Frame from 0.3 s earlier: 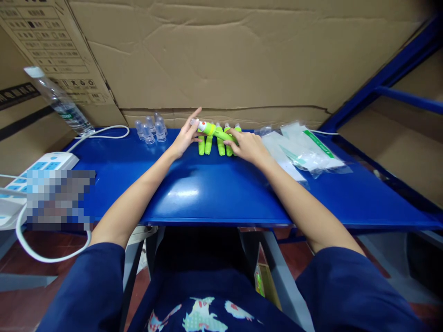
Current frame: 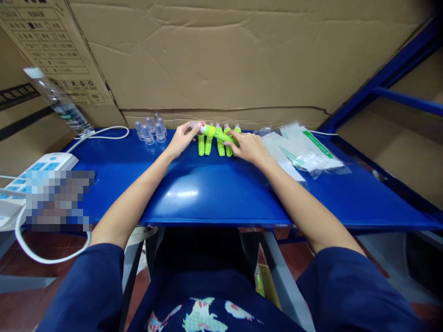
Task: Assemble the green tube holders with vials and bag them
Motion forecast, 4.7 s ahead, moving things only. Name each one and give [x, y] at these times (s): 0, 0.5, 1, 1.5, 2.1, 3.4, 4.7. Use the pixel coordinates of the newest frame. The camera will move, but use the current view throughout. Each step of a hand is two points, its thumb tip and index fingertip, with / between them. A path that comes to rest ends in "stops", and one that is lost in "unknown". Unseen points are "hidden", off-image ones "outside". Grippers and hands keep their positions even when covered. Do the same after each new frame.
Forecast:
green tube holder: [219, 134] [219, 133] [242, 111] [255, 114] [250, 135] [246, 142] [247, 141]
small white vial with red mark: [199, 126] [198, 122] [246, 77] [260, 89] [251, 118] [248, 125] [246, 127]
left hand: [203, 123]/[204, 124] [207, 133]/[204, 125] [202, 136]/[204, 134] [166, 129]/[170, 119] [167, 129]/[167, 126] [163, 118]/[164, 117] [111, 173]/[97, 165]
right hand: [225, 143]/[227, 133] [223, 143]/[226, 134] [231, 125]/[235, 120] [246, 122]/[252, 127] [245, 139]/[250, 142] [245, 131]/[246, 127] [199, 177]/[202, 179]

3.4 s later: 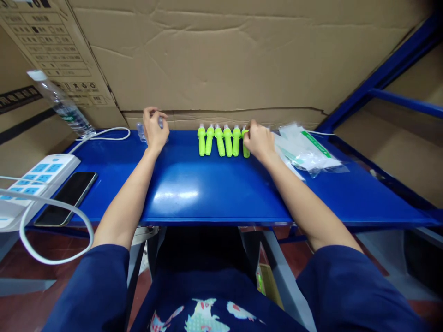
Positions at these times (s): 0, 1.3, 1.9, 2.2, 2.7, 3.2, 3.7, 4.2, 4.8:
green tube holder: [201, 140] [201, 140] [201, 140] [201, 140] [201, 140] [201, 144] [186, 156] [206, 140] [218, 137]
left hand: [163, 119]/[164, 119] [113, 174]/[99, 166] [160, 154]/[149, 140] [187, 132]/[184, 110] [170, 122]/[164, 122] [167, 129]/[164, 125] [169, 139]/[165, 130] unknown
right hand: [244, 132]/[246, 128] [200, 177]/[203, 180] [205, 160]/[206, 162] [206, 151]/[205, 153] [212, 140]/[210, 137] [197, 132]/[199, 127] [180, 144]/[184, 134] [198, 130]/[196, 117] [214, 144]/[205, 129]

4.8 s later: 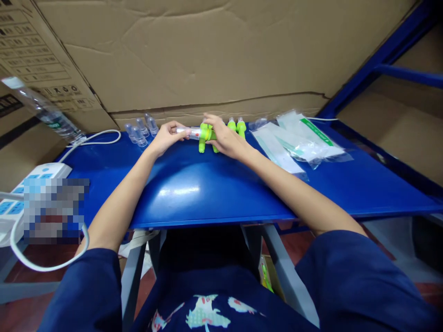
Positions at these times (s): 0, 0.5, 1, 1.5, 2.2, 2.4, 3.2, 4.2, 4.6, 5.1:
green tube holder: [210, 134] [206, 141] [208, 134] [207, 133] [204, 132] [205, 134] [212, 131] [204, 143] [204, 144] [200, 147]
clear plastic cap: [183, 132] [190, 144] [184, 140] [187, 136] [179, 135] [179, 137] [189, 134] [183, 143] [185, 145] [180, 149]
left hand: [193, 131]/[186, 131] [204, 148]/[201, 141] [196, 143]/[192, 136] [196, 142]/[192, 128] [191, 140]/[185, 130] [191, 143]/[186, 134] [198, 139]/[192, 128] [187, 149]/[183, 143] [188, 148]/[184, 142] [192, 161]/[180, 157]
right hand: [207, 141]/[197, 126] [203, 146]/[198, 138] [220, 136]/[217, 130] [220, 128]/[221, 135] [218, 130]/[219, 124] [218, 133]/[217, 130] [230, 115]/[224, 134] [211, 141]/[218, 147] [214, 137]/[218, 151] [201, 153]/[207, 140]

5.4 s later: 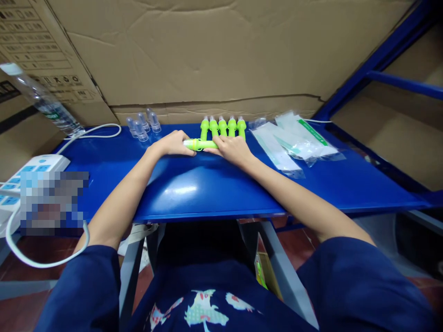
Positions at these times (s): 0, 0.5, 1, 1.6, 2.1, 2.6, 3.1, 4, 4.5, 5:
green tube holder: [204, 145] [207, 142] [219, 121] [204, 126] [184, 134] [183, 138] stops
clear plastic cap: [186, 144] [190, 144] [202, 96] [195, 103] [180, 120] stops
green tube holder: [204, 131] [204, 131] [204, 131] [204, 131] [204, 131] [204, 131] [204, 131] [210, 157] [211, 157] [213, 154]
clear plastic cap: [142, 133] [142, 133] [142, 133] [142, 133] [142, 133] [142, 133] hidden hidden hidden [167, 130]
left hand: [195, 156]/[186, 153] [194, 149]/[191, 143] [199, 128]/[189, 111] [210, 129]/[203, 136] [189, 126]/[182, 139] [183, 134]/[177, 134] [150, 117]/[142, 111] [149, 125]/[149, 123] [164, 135]/[162, 124] [173, 141]/[172, 126]
right hand: [202, 148]/[214, 143] [207, 147]/[214, 147] [218, 120]/[211, 137] [195, 146]/[199, 139] [194, 151]/[197, 141] [198, 158]/[199, 150] [203, 152]/[199, 145] [202, 152]/[208, 144] [202, 153]/[210, 154] [204, 154]/[214, 155]

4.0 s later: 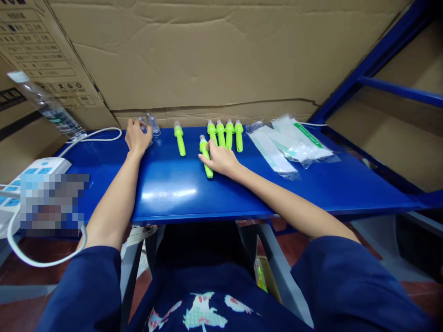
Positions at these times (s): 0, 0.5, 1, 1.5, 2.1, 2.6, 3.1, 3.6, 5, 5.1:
green tube holder: [206, 159] [207, 159] [210, 156] [212, 155] [243, 110] [229, 126] [225, 131] [215, 137] [206, 131] [207, 132]
clear plastic cap: hidden hidden [166, 133] [168, 135] [166, 124] [189, 129] [195, 130] [197, 136] [182, 136] [182, 136]
left hand: [149, 128]/[148, 127] [164, 138]/[161, 128] [172, 144]/[171, 129] [173, 144]/[169, 123] [175, 124]/[168, 116] [190, 131]/[191, 124] [195, 134]/[197, 126] [201, 141]/[202, 133] [195, 136]/[192, 130] [196, 139]/[192, 131]
right hand: [200, 154]/[206, 147] [200, 156]/[208, 157] [202, 156]/[212, 157] [202, 152]/[209, 153] [234, 113]/[235, 116] [232, 130]/[228, 124] [228, 135]/[224, 129] [217, 141]/[214, 135] [221, 131]/[217, 127] [220, 128]/[219, 130]

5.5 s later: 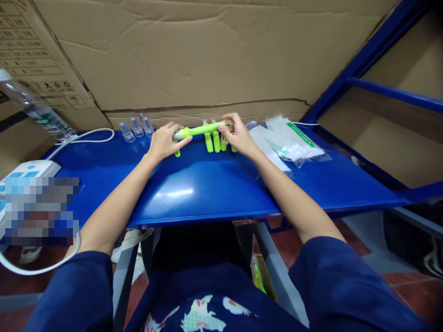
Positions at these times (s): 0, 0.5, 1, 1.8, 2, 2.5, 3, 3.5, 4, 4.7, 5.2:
green tube holder: [202, 130] [202, 132] [202, 132] [197, 139] [198, 139] [198, 144] [199, 142] [203, 137] [207, 133] [187, 140] [184, 137]
clear plastic cap: [178, 136] [177, 137] [178, 137] [175, 143] [176, 143] [182, 144] [183, 143] [183, 136] [188, 145] [186, 155] [184, 149]
left hand: [191, 138]/[184, 131] [192, 142]/[181, 134] [190, 136]/[179, 139] [190, 145]/[175, 149] [192, 146]/[176, 151] [194, 148]/[179, 143] [196, 147]/[182, 141] [195, 141]/[186, 131] [194, 151]/[194, 129] [188, 143]/[191, 140] [177, 131]/[173, 124]
right hand: [216, 122]/[215, 121] [218, 126]/[217, 134] [212, 130]/[214, 129] [202, 140]/[207, 133] [200, 144]/[207, 135] [203, 140]/[217, 154] [204, 139]/[211, 148] [203, 143]/[211, 139] [211, 132]/[217, 114] [218, 130]/[215, 124] [216, 138]/[211, 134]

